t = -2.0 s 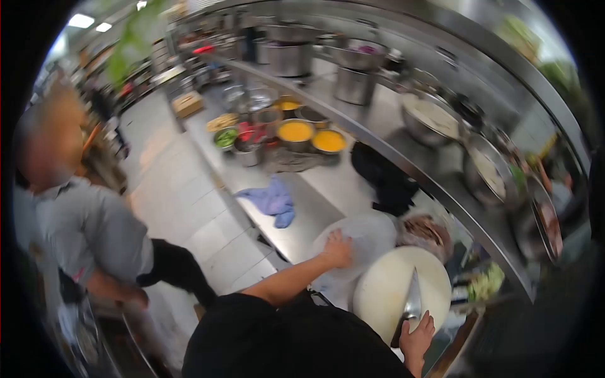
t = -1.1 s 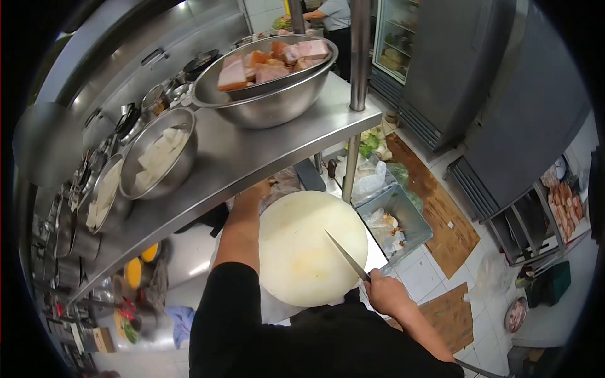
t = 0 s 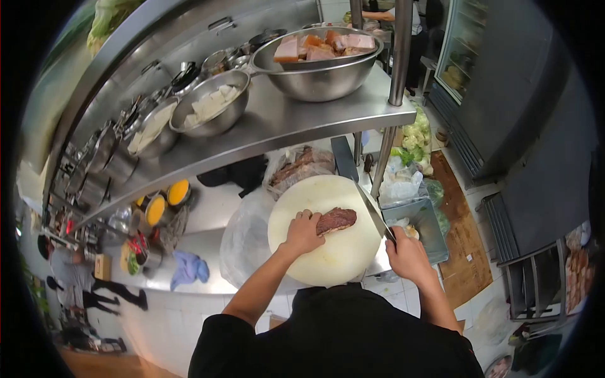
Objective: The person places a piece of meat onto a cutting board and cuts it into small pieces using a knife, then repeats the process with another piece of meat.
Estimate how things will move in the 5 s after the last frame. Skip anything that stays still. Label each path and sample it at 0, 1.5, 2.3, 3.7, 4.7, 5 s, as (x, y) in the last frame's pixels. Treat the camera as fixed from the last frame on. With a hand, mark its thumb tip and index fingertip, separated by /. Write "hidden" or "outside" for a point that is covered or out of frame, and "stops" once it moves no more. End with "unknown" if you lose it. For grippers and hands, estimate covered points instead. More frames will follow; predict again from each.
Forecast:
large kitchen knife with black handle: (377, 219) (343, 239) (341, 241) (335, 237) (337, 241) (344, 244)
long piece of reddish-brown meat: (329, 222) (291, 239) (296, 235) (297, 236) (295, 239) (301, 246)
left hand: (319, 233)/(317, 215) (326, 243)/(329, 234) (327, 243)/(329, 232) (321, 239)/(325, 231) (315, 239)/(318, 231) (324, 247)/(327, 237)
right hand: (389, 240)/(393, 233) (358, 250)/(370, 245) (356, 252)/(368, 246) (349, 248)/(361, 244) (350, 251)/(363, 248) (362, 257)/(371, 252)

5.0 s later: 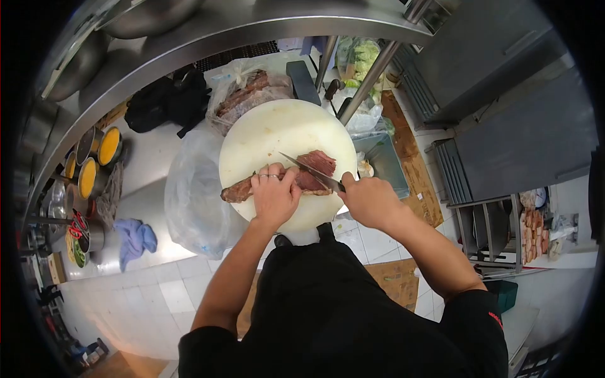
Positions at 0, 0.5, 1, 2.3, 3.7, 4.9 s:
large kitchen knife with black handle: (321, 177) (326, 180) (326, 182) (318, 186) (351, 179) (356, 165)
long piece of reddish-brown meat: (268, 183) (268, 182) (267, 182) (261, 183) (245, 146) (245, 146)
pile of cut meat pieces: (319, 163) (319, 163) (319, 163) (319, 163) (321, 177) (323, 177)
left hand: (292, 182)/(295, 169) (291, 180)/(295, 167) (291, 180)/(293, 168) (289, 180)/(289, 168) (322, 168)/(307, 151) (334, 182)/(321, 152)
right hand: (346, 192)/(355, 185) (347, 192)/(356, 184) (344, 196)/(354, 187) (336, 196)/(348, 188) (373, 185)/(373, 180) (380, 178)/(379, 164)

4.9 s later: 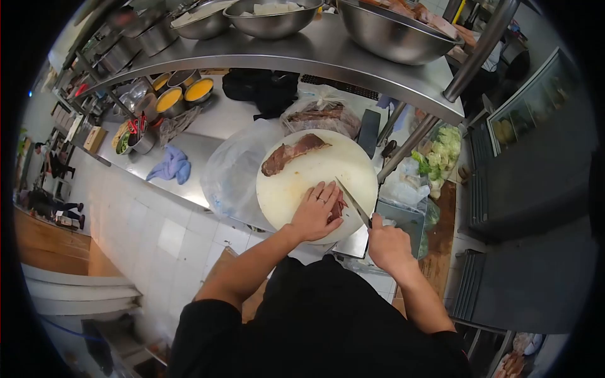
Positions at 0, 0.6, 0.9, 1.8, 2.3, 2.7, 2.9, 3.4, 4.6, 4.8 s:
large kitchen knife with black handle: (359, 210) (346, 196) (345, 198) (338, 198) (331, 193) (329, 194) (335, 201) (333, 194) (326, 200) (327, 203)
left hand: (338, 216)/(341, 187) (324, 201)/(328, 191) (325, 199)/(328, 191) (324, 202)/(322, 194) (321, 199)/(319, 194) (320, 201)/(317, 195) (324, 202)/(321, 193) (319, 199)/(319, 193) (315, 201)/(315, 200) (314, 203)/(314, 202)
right hand: (373, 231)/(379, 220) (367, 219)/(370, 213) (366, 214)/(368, 209) (350, 214)/(360, 202) (348, 211)/(356, 201) (347, 211)/(355, 200) (353, 212)/(360, 204) (358, 209)/(359, 203) (350, 219)/(352, 213) (350, 220)/(353, 214)

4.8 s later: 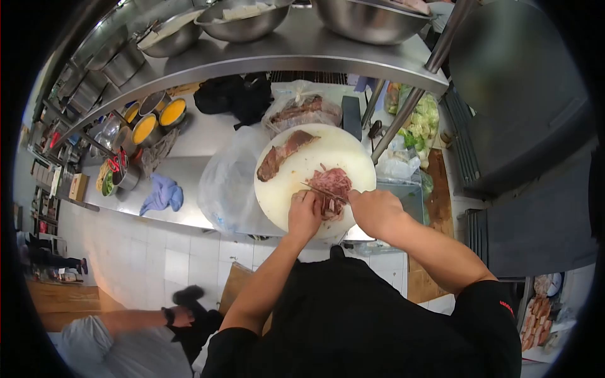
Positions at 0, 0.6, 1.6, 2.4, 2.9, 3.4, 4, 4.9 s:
large kitchen knife with black handle: (332, 195) (331, 198) (327, 211) (352, 169) (353, 173) (386, 182) (380, 194) (367, 182)
left hand: (316, 198)/(317, 197) (318, 203)/(317, 201) (319, 217)/(319, 215) (340, 213)/(304, 166) unknown
right hand: (358, 206)/(358, 200) (358, 205)/(356, 200) (359, 215)/(357, 210) (371, 191)/(373, 182) (371, 197)/(373, 188) (399, 199)/(406, 197) (395, 208)/(399, 205) (385, 199)/(390, 193)

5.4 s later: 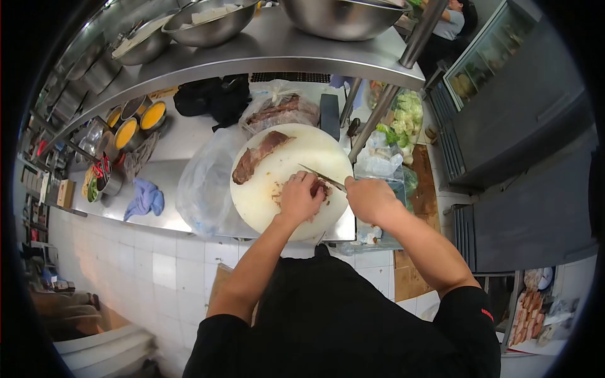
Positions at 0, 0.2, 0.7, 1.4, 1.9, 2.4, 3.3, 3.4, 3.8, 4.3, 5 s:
large kitchen knife with black handle: (330, 180) (327, 181) (321, 182) (316, 181) (314, 187) (314, 184) (310, 192) (312, 201) (307, 197) (305, 206) (295, 206)
left hand: (319, 189)/(315, 180) (318, 189)/(314, 181) (309, 184)/(309, 181) (304, 184)/(305, 180) (301, 186)/(300, 184) (299, 188)/(298, 186) (296, 194)/(295, 191) (295, 196)/(293, 192) (293, 199)/(292, 195) (287, 203)/(285, 198) (284, 207)/(283, 203)
right hand: (354, 194)/(354, 188) (353, 193)/(353, 188) (349, 198)/(350, 193) (342, 196)/(343, 190) (338, 203)/(341, 198) (338, 200)/(338, 192) (335, 206)/(335, 200) (334, 211)/(335, 205) (332, 210)/(335, 204) (328, 214)/(331, 209) (318, 220)/(324, 212)

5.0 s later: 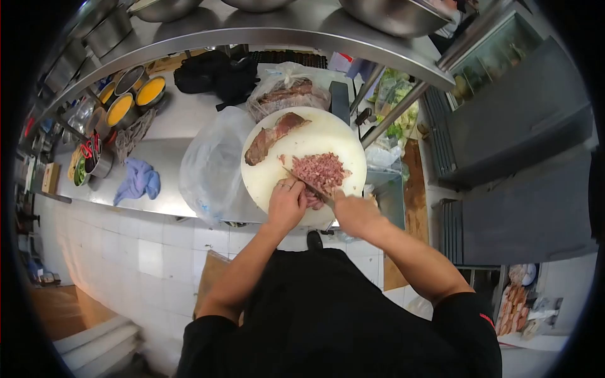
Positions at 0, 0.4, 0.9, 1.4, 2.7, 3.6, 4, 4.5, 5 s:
large kitchen knife with black handle: (316, 190) (315, 190) (313, 200) (313, 195) (308, 198) (297, 204) (291, 201) (308, 181) (307, 186)
left hand: (302, 190)/(301, 187) (301, 193)/(301, 189) (294, 196)/(295, 191) (295, 199)/(294, 195) (294, 202)/(293, 198) (281, 207)/(281, 204) (281, 209)/(282, 207) (289, 209)/(277, 192) (293, 213)/(280, 195)
right hand: (340, 204)/(344, 197) (343, 207)/(343, 199) (342, 215)/(341, 208) (337, 210)/(337, 202) (335, 211)/(333, 205) (329, 210)/(327, 204) (322, 207)/(319, 200) (331, 188)/(333, 182) (331, 191)/(333, 185)

